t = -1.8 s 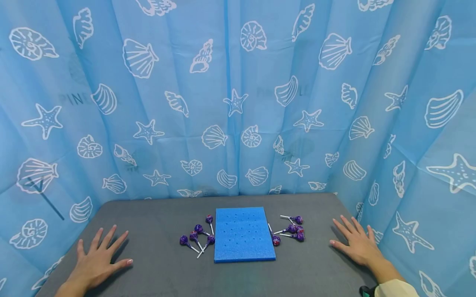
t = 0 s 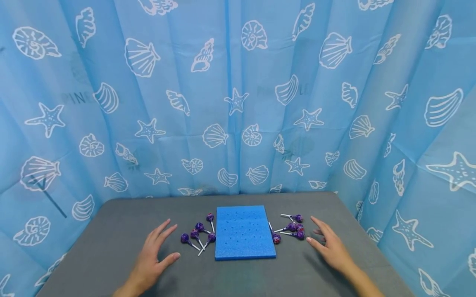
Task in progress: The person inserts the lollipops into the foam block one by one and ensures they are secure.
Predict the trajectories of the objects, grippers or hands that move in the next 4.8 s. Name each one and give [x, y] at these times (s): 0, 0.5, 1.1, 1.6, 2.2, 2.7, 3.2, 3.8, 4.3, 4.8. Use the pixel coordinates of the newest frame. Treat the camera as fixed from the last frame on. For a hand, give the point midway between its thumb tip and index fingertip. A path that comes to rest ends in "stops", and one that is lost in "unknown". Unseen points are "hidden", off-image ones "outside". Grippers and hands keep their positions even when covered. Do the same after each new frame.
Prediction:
purple lollipop: [276, 238] [276, 238] [276, 238] [276, 238] [275, 238] [276, 237] [274, 225] [265, 211] [259, 208] [258, 209]
left hand: [183, 239] [192, 238] [209, 243] [221, 240] [225, 245] [225, 248] stops
right hand: [313, 227] [298, 230] [282, 233] [278, 238] [277, 239] [278, 237] [276, 226] [269, 209] [263, 204] [262, 205]

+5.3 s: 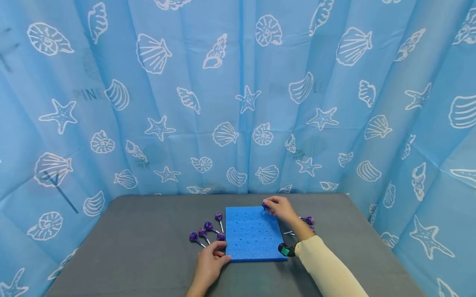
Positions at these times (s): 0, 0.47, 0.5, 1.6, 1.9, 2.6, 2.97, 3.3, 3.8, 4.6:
purple lollipop: [308, 219] [308, 219] [308, 219] [308, 219] [308, 219] [308, 219] [308, 219] [306, 220] [306, 220] [298, 210]
right hand: [269, 202] [269, 201] [269, 201] [288, 200] [296, 203] [311, 212] [314, 217] [315, 219] [315, 220] [307, 209]

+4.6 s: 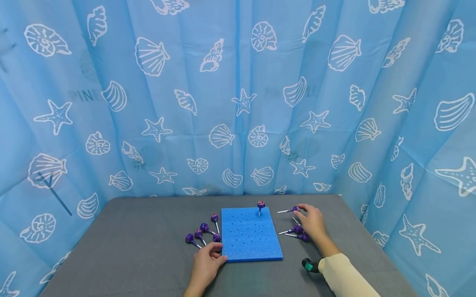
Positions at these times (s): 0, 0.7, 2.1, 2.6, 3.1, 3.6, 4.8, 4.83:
purple lollipop: [293, 210] [281, 210] [266, 209] stops
right hand: [301, 209] [287, 209] [272, 208] [268, 210] [269, 210] [277, 211] [307, 230] [307, 230]

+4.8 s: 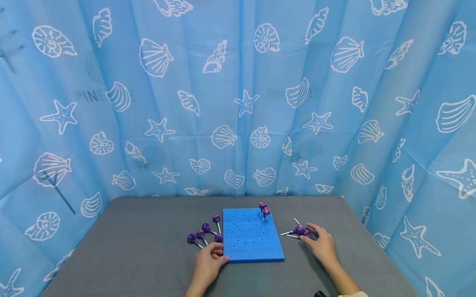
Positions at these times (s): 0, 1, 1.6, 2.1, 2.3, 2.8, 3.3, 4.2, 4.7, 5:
purple lollipop: [303, 238] [306, 238] [304, 238] [302, 238] [304, 238] [302, 229] [286, 225] [279, 223] [273, 216] [275, 216]
right hand: [309, 231] [314, 235] [312, 234] [313, 233] [312, 235] [308, 228] [294, 225] [281, 222] [276, 215] [278, 215]

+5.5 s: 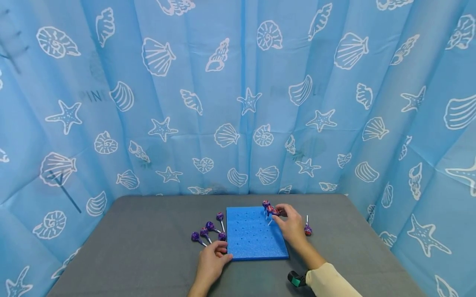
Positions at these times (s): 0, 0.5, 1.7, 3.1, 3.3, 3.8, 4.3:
right hand: [279, 212] [276, 214] [281, 217] [301, 225] [301, 227] [299, 222] [293, 219]

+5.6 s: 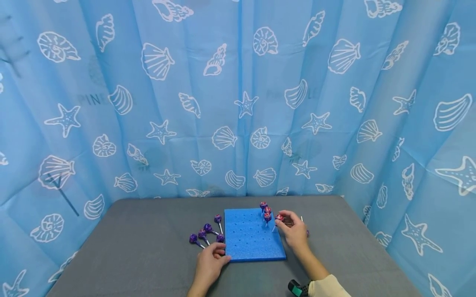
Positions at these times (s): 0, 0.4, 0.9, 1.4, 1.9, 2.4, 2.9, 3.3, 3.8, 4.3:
purple lollipop: [279, 219] [275, 221] [274, 222] [271, 223] stops
right hand: [282, 217] [279, 219] [278, 220] [276, 221] [274, 222] [275, 223] [285, 225] [297, 229] [305, 233] [305, 233]

